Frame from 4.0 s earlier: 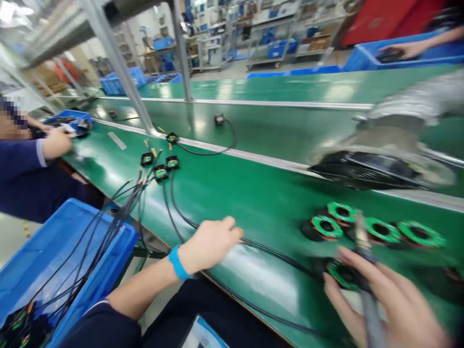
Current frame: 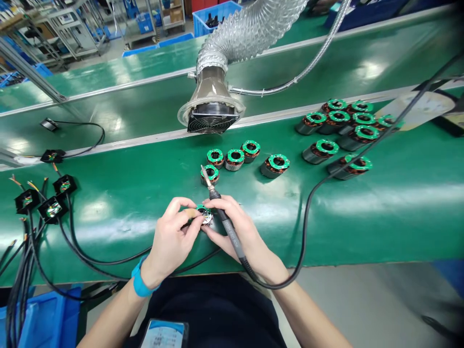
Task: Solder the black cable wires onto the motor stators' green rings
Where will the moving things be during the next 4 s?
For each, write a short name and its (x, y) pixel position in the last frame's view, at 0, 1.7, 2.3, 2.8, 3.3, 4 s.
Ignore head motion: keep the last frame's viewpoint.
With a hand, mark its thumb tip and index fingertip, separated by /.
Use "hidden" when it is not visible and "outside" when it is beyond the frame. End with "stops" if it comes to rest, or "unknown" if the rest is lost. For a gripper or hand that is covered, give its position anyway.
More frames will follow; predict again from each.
soldering iron: (228, 227) hidden (283, 277) (285, 266) (286, 261) (277, 264)
black cable with junction box: (102, 262) (110, 250) (113, 249) (116, 247) (113, 244) (115, 238)

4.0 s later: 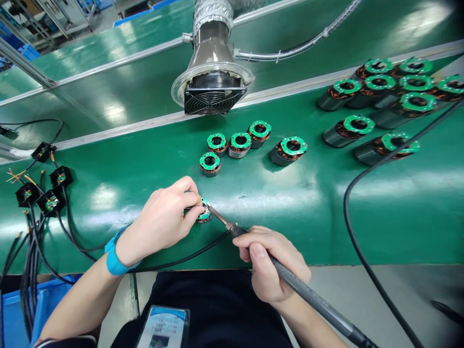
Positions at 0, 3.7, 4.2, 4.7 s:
soldering iron: (283, 272) hidden hidden (259, 223)
motor stator with green ring: (210, 163) hidden hidden (227, 224)
black cable with junction box: (87, 249) (19, 178) stops
black cable with junction box: (96, 261) (133, 248) (123, 240) (88, 296)
left hand: (200, 205)/(195, 218) (87, 227)/(88, 238) (232, 248)/(222, 232) (187, 220)/(196, 209)

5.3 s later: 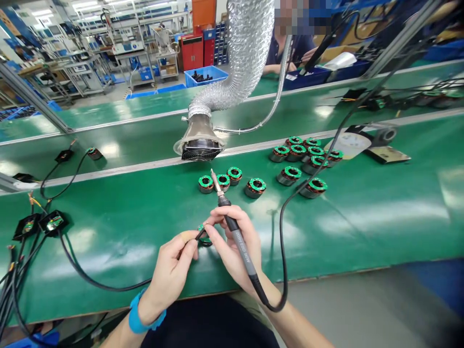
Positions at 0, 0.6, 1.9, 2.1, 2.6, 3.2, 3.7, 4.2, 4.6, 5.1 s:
soldering iron: (236, 232) (235, 241) (218, 245) (223, 253) (270, 276) (289, 290) (289, 278) (287, 268) (287, 264) (292, 265)
motor stator with green ring: (206, 238) (206, 238) (205, 237) (204, 245) (208, 247) stops
black cable with junction box: (102, 286) (99, 282) (89, 300) (91, 297) (102, 291) (106, 289) (110, 286) (115, 277) (117, 273) (117, 272)
left hand: (196, 238)/(202, 237) (200, 233)/(198, 238) (194, 234)/(195, 234) (195, 237)/(196, 241) (205, 245)/(206, 249) (205, 247)/(206, 249) (205, 246)/(205, 247) (205, 242)/(207, 248) stops
right hand: (207, 226)/(214, 212) (205, 233)/(217, 226) (196, 242)/(205, 221) (195, 256)/(205, 230) (249, 259)/(240, 254) (267, 267)/(248, 274) (271, 257)/(252, 266) (263, 247)/(247, 259) (262, 246)/(249, 259) (272, 247)/(258, 257)

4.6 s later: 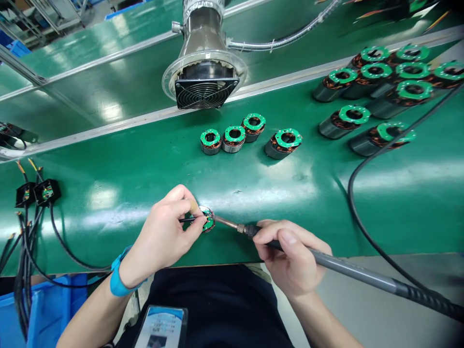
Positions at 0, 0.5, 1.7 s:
soldering iron: (313, 256) (323, 259) (293, 276)
left hand: (200, 215)/(201, 225) (200, 215)/(199, 226) (198, 227)/(206, 219)
right hand: (277, 228)/(255, 241) (293, 231)/(268, 242) (265, 251)/(244, 254)

